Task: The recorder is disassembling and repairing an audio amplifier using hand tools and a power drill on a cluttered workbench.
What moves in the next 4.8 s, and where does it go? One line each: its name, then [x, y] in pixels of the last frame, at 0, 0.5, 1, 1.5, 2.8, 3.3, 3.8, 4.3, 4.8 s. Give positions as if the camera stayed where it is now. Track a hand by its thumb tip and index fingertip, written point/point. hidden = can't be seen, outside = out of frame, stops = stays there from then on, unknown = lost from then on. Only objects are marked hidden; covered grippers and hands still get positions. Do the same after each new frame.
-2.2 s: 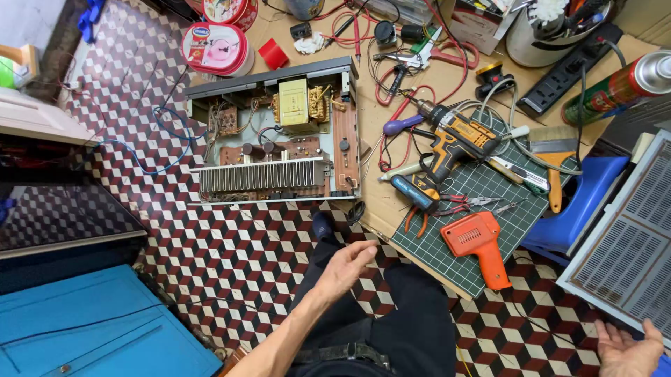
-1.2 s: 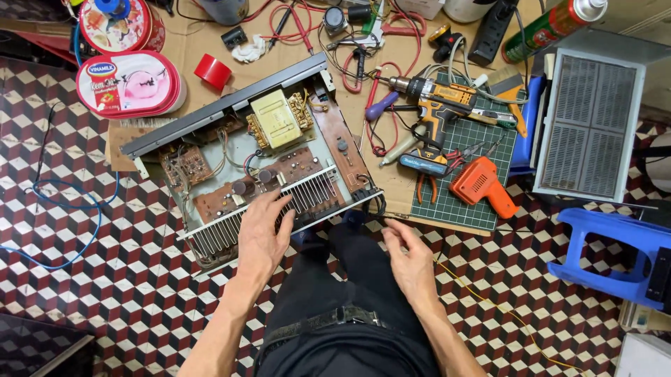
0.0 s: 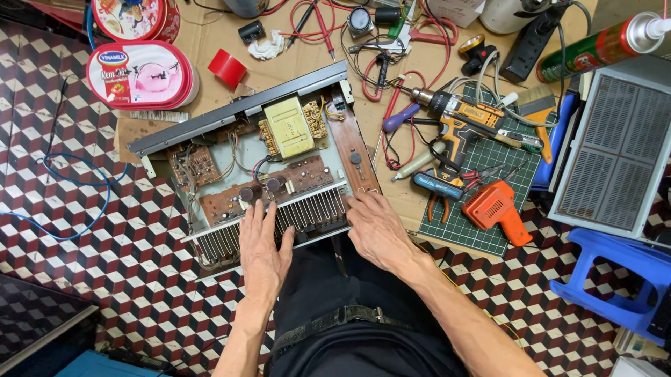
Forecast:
right hand: [355, 230]/[354, 217] [406, 209]/[404, 200] [385, 196]/[384, 180] [390, 187]/[391, 171] [368, 178]/[372, 172] [368, 173]/[371, 170] [365, 156]/[365, 157] [366, 156]/[365, 157] [358, 128]/[357, 130]

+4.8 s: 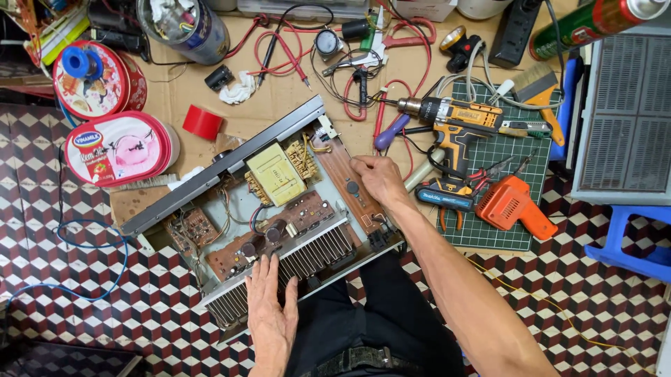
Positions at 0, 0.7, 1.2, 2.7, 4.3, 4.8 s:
left hand: [293, 280]/[271, 257] [278, 223]/[267, 203] [317, 78]/[309, 103] [308, 77]/[312, 92] [105, 206]/[98, 201] [137, 156]/[124, 143]
right hand: [353, 161]/[354, 160] [361, 164]/[366, 158] [395, 183]/[400, 174] [397, 183]/[401, 173] [388, 178]/[397, 167] unknown

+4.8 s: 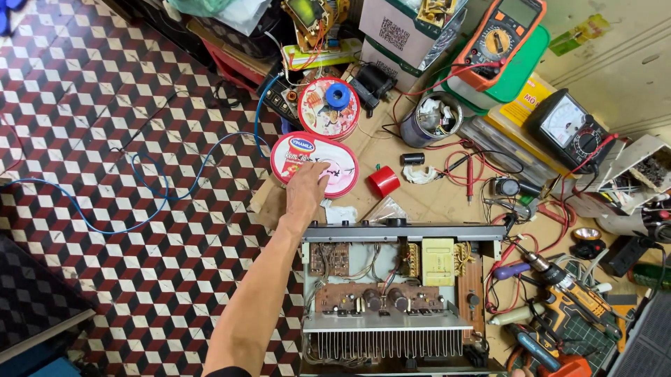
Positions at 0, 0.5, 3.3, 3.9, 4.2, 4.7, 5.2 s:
yellow and black cordless drill: [571, 298] [571, 298] hidden outside outside [661, 330] [651, 320]
left hand: [327, 178]/[326, 164] [323, 178]/[320, 175] [498, 290]/[499, 285] [520, 293]/[521, 290] [512, 265]/[509, 259] [507, 257]/[500, 242] [505, 256]/[497, 243]

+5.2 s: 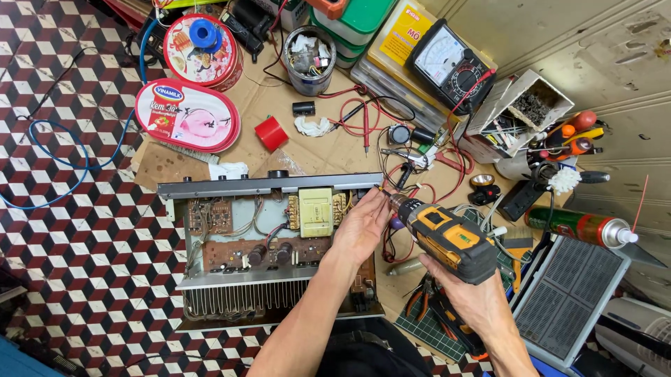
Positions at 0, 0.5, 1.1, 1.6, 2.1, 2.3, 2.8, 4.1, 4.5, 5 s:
yellow and black cordless drill: [449, 243] [443, 201] [440, 186] [443, 182] [439, 184] [440, 184] [442, 185] [465, 245] [453, 259] [456, 275]
left hand: [379, 198]/[380, 187] [366, 198]/[369, 190] [370, 184]/[382, 190] [372, 187]/[381, 193] [373, 187]/[382, 195] [373, 188]/[381, 195] [375, 189]/[382, 197] [250, 148]/[256, 143] [193, 119]/[186, 104] [189, 116]/[186, 113]
right hand: [423, 261]/[429, 246] [426, 231]/[430, 202] [429, 223]/[425, 190] [426, 219]/[425, 196] [424, 221]/[420, 195] [422, 218]/[424, 192] [426, 219]/[428, 196] [446, 262]/[443, 247] [435, 268]/[432, 253] [445, 289]/[439, 272]

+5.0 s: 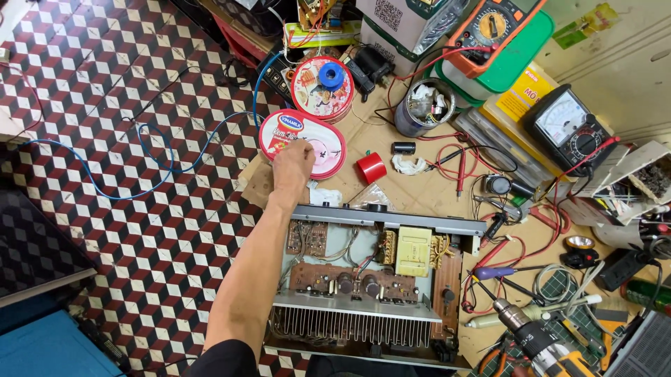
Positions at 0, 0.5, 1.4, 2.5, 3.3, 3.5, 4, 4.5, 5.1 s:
yellow and black cordless drill: [550, 351] outside [596, 374] [577, 293] [575, 290] [576, 287] [571, 287] [572, 288] [564, 289]
left hand: [314, 153]/[311, 150] [472, 274]/[472, 270] [490, 280]/[488, 279] [473, 265]/[462, 249] [483, 267]/[470, 251] [474, 288]/[457, 275] [478, 281]/[458, 262] [479, 269]/[474, 269] [476, 267]/[472, 266]
right hand: [535, 364]/[527, 342] outside/[524, 376] outside/[556, 364] [569, 304]/[544, 296] [567, 300]/[542, 290] [566, 300]/[543, 293] [561, 298]/[543, 299] [561, 300]/[543, 298] [553, 301]/[532, 299]

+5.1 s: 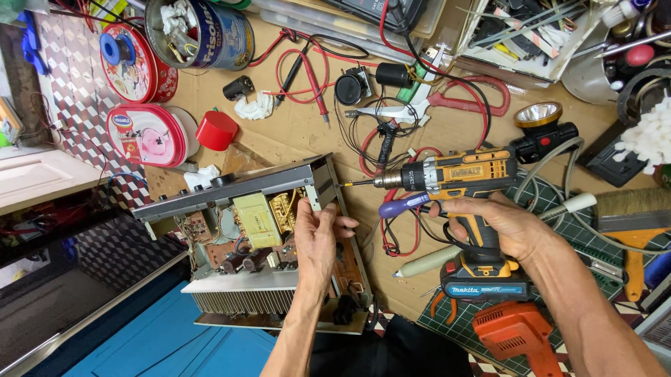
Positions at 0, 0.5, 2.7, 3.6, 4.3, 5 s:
yellow and black cordless drill: [471, 182] [470, 184] [486, 231] [504, 252] [550, 286] [517, 222]
left hand: [329, 203]/[331, 202] [330, 204]/[332, 204] [176, 149]/[172, 146] [151, 171]/[157, 164] [390, 189]/[399, 197] [368, 172]/[379, 166]
right hand: [447, 206]/[435, 208] [446, 207]/[438, 211] [459, 264]/[443, 254] [479, 279]/[457, 266] [514, 303]/[494, 287] [484, 241]/[469, 231]

